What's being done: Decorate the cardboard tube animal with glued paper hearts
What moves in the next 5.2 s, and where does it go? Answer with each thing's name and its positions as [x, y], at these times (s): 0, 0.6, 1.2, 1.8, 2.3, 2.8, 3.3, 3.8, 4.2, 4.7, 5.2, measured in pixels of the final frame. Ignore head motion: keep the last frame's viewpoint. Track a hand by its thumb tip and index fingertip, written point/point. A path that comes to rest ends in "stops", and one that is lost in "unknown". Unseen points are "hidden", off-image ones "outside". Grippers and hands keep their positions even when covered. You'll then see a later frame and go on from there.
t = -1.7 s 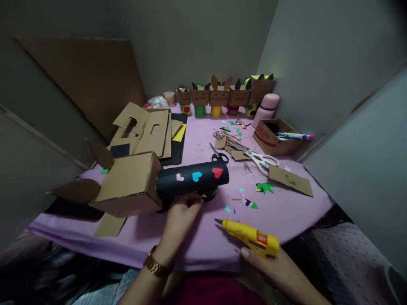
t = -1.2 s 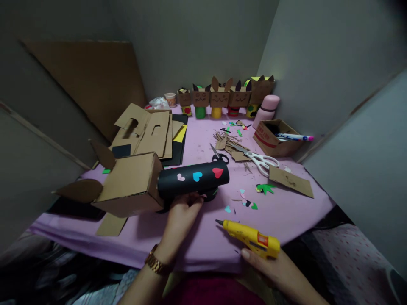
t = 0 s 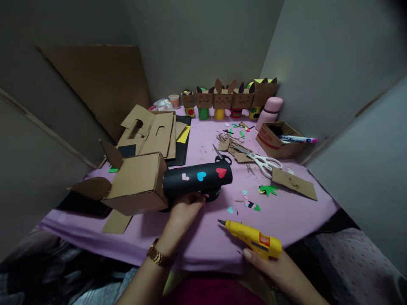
yellow hot glue gun: [258, 241] [259, 241] [259, 240] [258, 235] [291, 194] [286, 196] stops
right hand: [244, 251]/[232, 232] [243, 250]/[234, 233] [244, 250]/[233, 231] [241, 244]/[232, 225] [284, 202]/[290, 198] [283, 206]/[286, 187] [207, 196]/[232, 165] [208, 194]/[225, 166] [208, 195]/[220, 169] [207, 198]/[225, 167] [206, 204]/[215, 175]

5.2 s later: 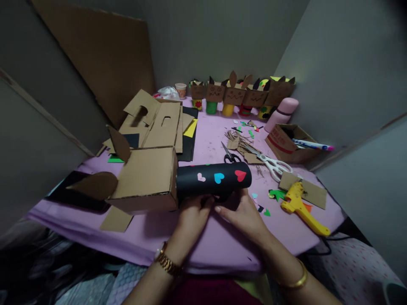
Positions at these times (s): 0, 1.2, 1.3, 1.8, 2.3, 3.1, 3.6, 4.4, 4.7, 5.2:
cardboard animal with black tube body: [186, 181] [185, 181] [185, 180] [184, 181] [184, 181] [180, 178] [179, 177] [153, 179] [187, 178] [206, 189]
left hand: [210, 199]/[216, 199] [207, 204]/[212, 198] [206, 204]/[210, 198] [208, 199]/[213, 195] [208, 203]/[212, 202] [228, 210]/[224, 204] [193, 185]/[206, 173] [137, 193]/[160, 182] [180, 175]/[187, 166] [216, 195]/[219, 193]
right hand: [217, 205]/[228, 175] [217, 195]/[226, 175] [217, 195]/[226, 176] [216, 200]/[225, 176] unknown

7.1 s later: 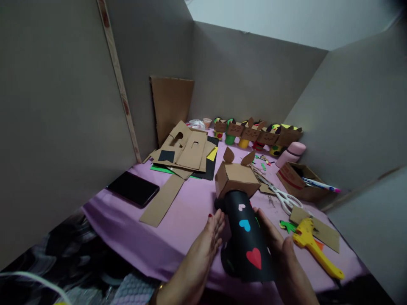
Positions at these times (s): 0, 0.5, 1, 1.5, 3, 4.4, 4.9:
cardboard animal with black tube body: [238, 208] [237, 205] [221, 193] stops
yellow hot glue gun: [308, 239] [308, 239] [308, 239] [308, 239] [308, 239] [303, 229] [308, 236]
green paper heart: [276, 237] [276, 237] [276, 237] [276, 237] [278, 238] [246, 251] [230, 246]
left hand: [213, 217]/[224, 210] [232, 198]/[242, 203] [223, 198]/[221, 189] [222, 202]/[219, 192] [274, 253]/[276, 256] [248, 245]/[249, 252] [232, 244]/[233, 247]
right hand: [283, 235]/[258, 213] [282, 230]/[255, 211] [299, 222]/[271, 200] [319, 227]/[291, 212] [287, 241]/[280, 236] [303, 243]/[304, 230] [317, 246]/[319, 236]

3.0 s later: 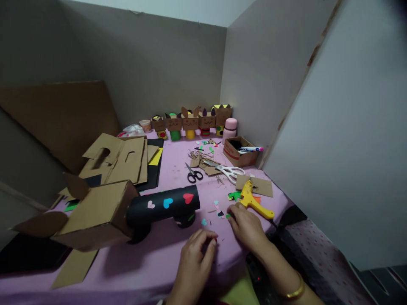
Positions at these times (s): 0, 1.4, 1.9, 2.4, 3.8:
yellow hot glue gun: [250, 199] [246, 197] [255, 199] [259, 219] [216, 254]
green paper heart: [228, 216] [196, 250] [183, 254] stops
left hand: [214, 240]/[218, 240] [192, 246]/[196, 251] [181, 252]/[185, 253] [182, 257]/[186, 250] [182, 260]/[186, 250]
right hand: [232, 217]/[227, 215] [239, 215]/[240, 201] [255, 207]/[256, 197] [258, 231]/[246, 230] [217, 268]/[211, 274]

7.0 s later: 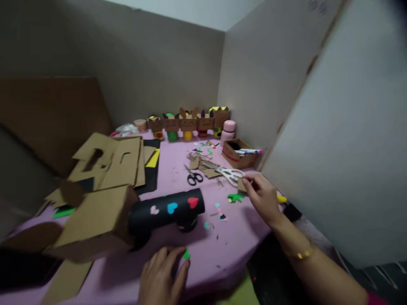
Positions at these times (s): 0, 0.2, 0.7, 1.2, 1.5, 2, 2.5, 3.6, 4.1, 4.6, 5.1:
green paper heart: [186, 255] [185, 258] [186, 258] [171, 253] [161, 250] [139, 242] [143, 237] [144, 236] [142, 238] [147, 235] [143, 237]
glue-stained cardboard rectangle: [244, 185] [249, 192] stops
left hand: [186, 265]/[185, 254] [185, 269]/[185, 256] [183, 272]/[184, 259] [168, 274]/[171, 262] [96, 299]/[77, 303] [126, 255]/outside [132, 247]/[15, 284] [132, 248]/[25, 277] [137, 248]/[30, 276] [136, 247]/[30, 271] [137, 249]/[36, 268]
right hand: [242, 182]/[240, 182] [211, 245]/[206, 248] [192, 261]/[190, 262] [191, 259]/[186, 264] [162, 251]/[155, 259] [149, 244]/[142, 249] [150, 240]/[147, 245] [150, 241]/[149, 245] [146, 245]/[139, 243] [146, 252]/[138, 250] [145, 252]/[140, 239]

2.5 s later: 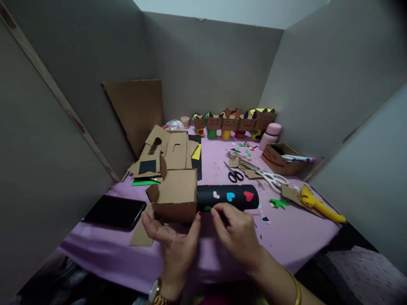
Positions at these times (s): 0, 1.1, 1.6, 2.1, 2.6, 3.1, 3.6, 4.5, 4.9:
left hand: [199, 213]/[146, 211] [198, 214]/[147, 209] [200, 216]/[149, 209] [201, 214]/[149, 207] [200, 216]/[150, 206] [200, 215]/[151, 205] [200, 215]/[151, 204] [200, 212]/[151, 200] [200, 212]/[151, 200]
right hand: [216, 211]/[210, 214] [216, 212]/[213, 215] [213, 214]/[206, 211] [211, 220]/[203, 217] [212, 219]/[207, 208] [214, 224]/[209, 209] [216, 228]/[210, 213] [225, 219]/[215, 187] [233, 226]/[228, 192]

